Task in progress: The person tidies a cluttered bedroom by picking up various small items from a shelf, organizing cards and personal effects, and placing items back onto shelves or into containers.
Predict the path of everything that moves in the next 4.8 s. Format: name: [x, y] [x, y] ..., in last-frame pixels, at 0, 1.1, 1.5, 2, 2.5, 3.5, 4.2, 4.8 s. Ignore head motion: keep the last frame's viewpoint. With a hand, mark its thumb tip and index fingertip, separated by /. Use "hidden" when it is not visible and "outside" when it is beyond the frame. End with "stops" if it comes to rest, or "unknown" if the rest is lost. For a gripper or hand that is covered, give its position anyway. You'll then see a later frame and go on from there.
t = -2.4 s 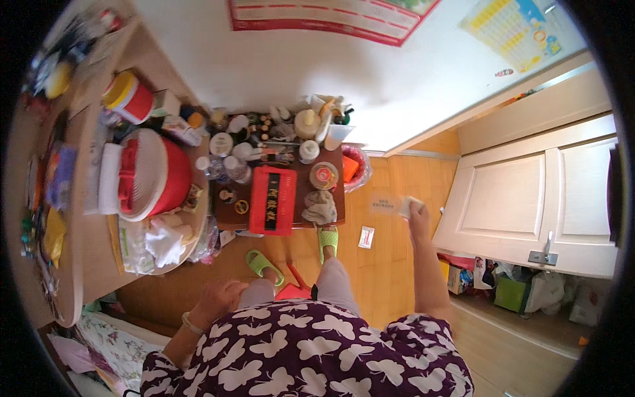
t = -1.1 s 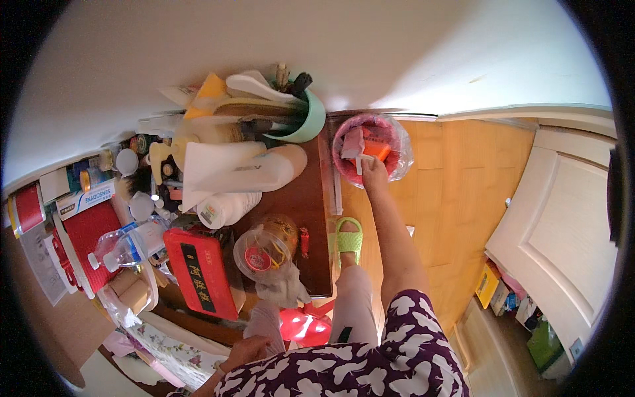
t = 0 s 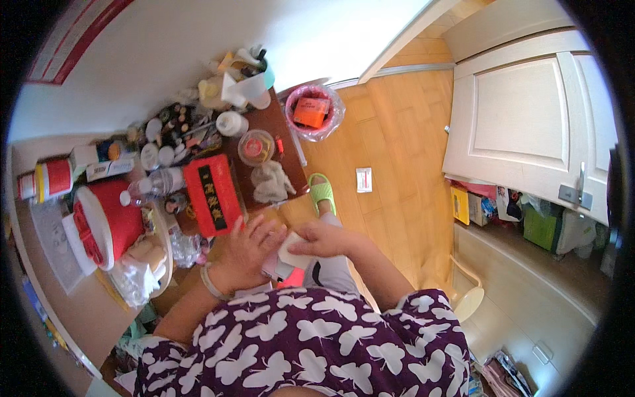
pink pouch: [275, 264] [172, 308] [182, 295] [180, 304] [158, 309] [173, 291] [171, 291] [178, 292]
cream square pad: [295, 250] hidden hidden hidden [140, 319] hidden hidden hidden
left hand: [272, 273]/[282, 230] [201, 312]/[175, 267] [202, 297]/[171, 268] [204, 316]/[168, 280] [178, 314]/[139, 295] [191, 296]/[150, 292] [193, 282]/[158, 282] [204, 280]/[168, 279]
right hand: [290, 254]/[292, 247] [200, 328]/[184, 325] [214, 320]/[201, 309] [213, 329]/[203, 320] [138, 325]/[135, 307] [176, 279]/[163, 271] [165, 286]/[156, 279] [173, 297]/[173, 293]

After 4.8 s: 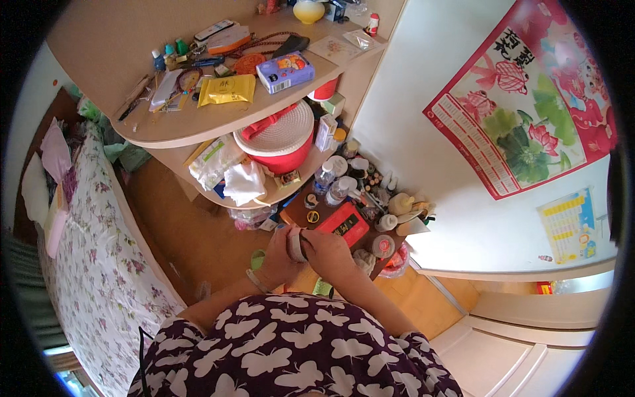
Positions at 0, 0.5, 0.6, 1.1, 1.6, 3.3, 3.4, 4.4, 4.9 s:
pink pouch: [296, 244] [289, 247] [296, 244] [276, 248] [263, 242] [237, 248] [234, 246] [227, 223] [156, 194]
clear jar with black lid: hidden hidden hidden hidden hidden [301, 206] [300, 205] [305, 160] [352, 73]
left hand: [308, 260]/[292, 229] [307, 262]/[288, 235] [312, 261]/[293, 229] [273, 239]/[269, 238] [257, 229]/[255, 234] [234, 257]/[238, 258] [232, 255]/[236, 256] [221, 232]/[226, 236] [155, 204]/[164, 188]
right hand: [306, 247]/[306, 244] [304, 247]/[312, 230] [299, 247]/[309, 228] [284, 242]/[284, 230] [276, 233]/[273, 231] [306, 214]/[309, 197] [305, 214]/[310, 197] [324, 178]/[327, 130] [366, 82]/[369, 51]

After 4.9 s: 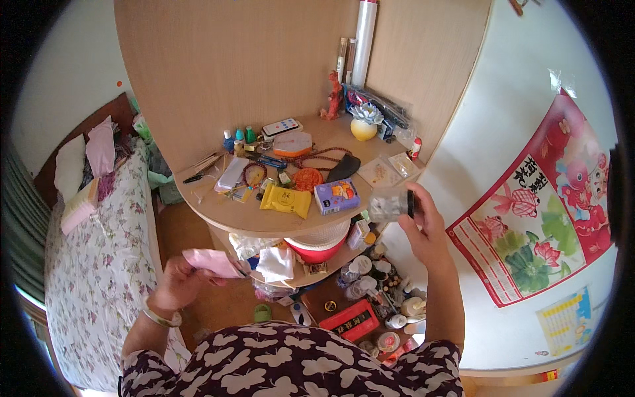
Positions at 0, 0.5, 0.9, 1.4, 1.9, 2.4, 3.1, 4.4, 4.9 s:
pink pouch: [213, 263] [293, 125] [338, 131] [347, 138] [350, 142] [353, 132] [344, 129] hidden hidden
clear jar with black lid: [391, 204] [373, 148] [397, 181] [391, 205] [387, 190] [380, 189] [357, 102] hidden hidden
left hand: [211, 271]/[221, 261] [271, 125]/[267, 132] [324, 122]/[322, 122] [333, 121]/[331, 120] [336, 140]/[341, 137] [336, 131]/[342, 125] [319, 121]/[324, 117] [154, 293]/[154, 289] [183, 376]/[179, 370]
right hand: [400, 215]/[408, 186] [374, 154]/[381, 125] [400, 189]/[410, 157] [394, 215]/[406, 182] [387, 196]/[398, 166] [381, 195]/[392, 162] [356, 104]/[362, 81] [350, 167]/[354, 156] [262, 316]/[260, 314]

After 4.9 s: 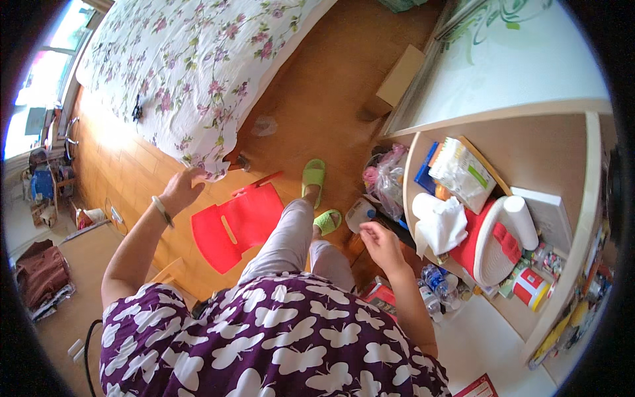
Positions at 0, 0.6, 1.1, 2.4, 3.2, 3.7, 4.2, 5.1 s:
small clear plastic bag: hidden [304, 153] hidden [399, 278] hidden hidden hidden hidden
white basket lid with red handle: [498, 243] hidden hidden [490, 272] [518, 266] hidden hidden hidden
left hand: [200, 181]/[202, 169] [200, 137]/[204, 113] [198, 142]/[200, 117] [465, 250]/[478, 256] [510, 254]/[524, 259] [482, 262]/[496, 264] [467, 268]/[483, 271] [392, 183]/[417, 188]
right hand: [365, 233]/[365, 225] [306, 169]/[306, 162] [295, 165]/[296, 160] [381, 304]/[391, 290] [493, 251]/[496, 245] [465, 278]/[480, 271] [462, 352]/[475, 350] [522, 358]/[541, 358]

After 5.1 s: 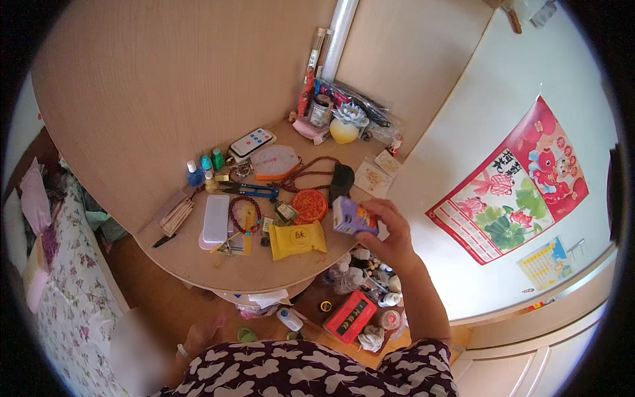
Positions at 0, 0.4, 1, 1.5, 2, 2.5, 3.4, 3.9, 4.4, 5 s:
purple tissue pack: [354, 217] [372, 174] stops
long red bead necklace: [310, 174] [310, 174] [304, 177] [312, 152] [310, 106] [415, 200] [357, 319] [278, 346] [237, 346] [232, 353]
dark red bead bracelet: [245, 214] [245, 214] [245, 214] [245, 214] [245, 214] [255, 211] [332, 309] [267, 313] [223, 332] [218, 338]
yellow snack packet: [298, 239] [298, 239] [298, 239] [298, 239] [298, 239] [298, 239] [298, 239] [298, 239] [291, 240] [373, 256]
left hand: [219, 331]/[221, 319] [217, 339]/[218, 333] [232, 355]/[234, 345] [238, 356]/[240, 348] [224, 330]/[226, 328] [237, 224]/[242, 216] [316, 353]/[328, 308] [263, 314]/[289, 314] [238, 328]/[246, 328] [229, 334]/[234, 333]
right hand: [359, 234]/[366, 204] [374, 176]/[382, 159] [324, 176]/[320, 168] [311, 133]/[311, 130] [356, 57]/[341, 52] [473, 134]/[464, 119] [356, 295]/[346, 307] [291, 345]/[278, 334] [305, 253]/[303, 221] [382, 269]/[383, 241]

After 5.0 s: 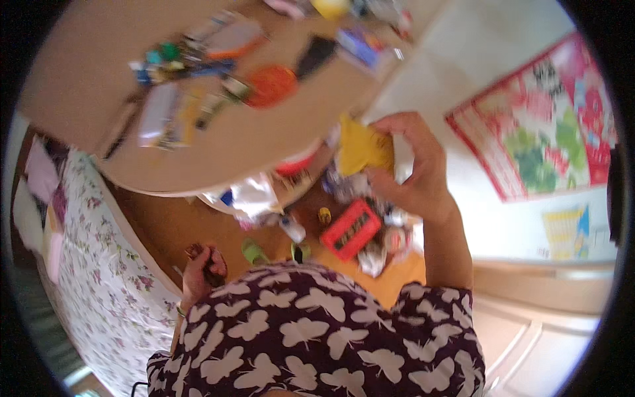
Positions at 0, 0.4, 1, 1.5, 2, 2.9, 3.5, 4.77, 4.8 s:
long red bead necklace: [210, 268] [228, 255] [224, 259] [228, 268] hidden hidden [214, 282] [216, 265] [216, 264]
dark red bead bracelet: [195, 251] [206, 248] [220, 243] [219, 253] hidden hidden hidden hidden hidden
yellow snack packet: [364, 149] [422, 251] [370, 225] [320, 207] [290, 203] [281, 203] hidden hidden hidden
left hand: [207, 247]/[213, 245] [230, 243]/[232, 243] [223, 243]/[225, 253] [226, 254]/[220, 266] [207, 277]/[208, 287] [208, 272]/[209, 284] [214, 272]/[214, 281] [213, 250]/[216, 261] [212, 250]/[215, 262]
right hand: [378, 171]/[382, 130] [424, 253]/[422, 246] [368, 231]/[369, 225] [323, 216]/[327, 205] [288, 203]/[288, 197] [290, 196]/[289, 182] [290, 200]/[289, 184] [215, 109]/[224, 90] [218, 107]/[225, 87]

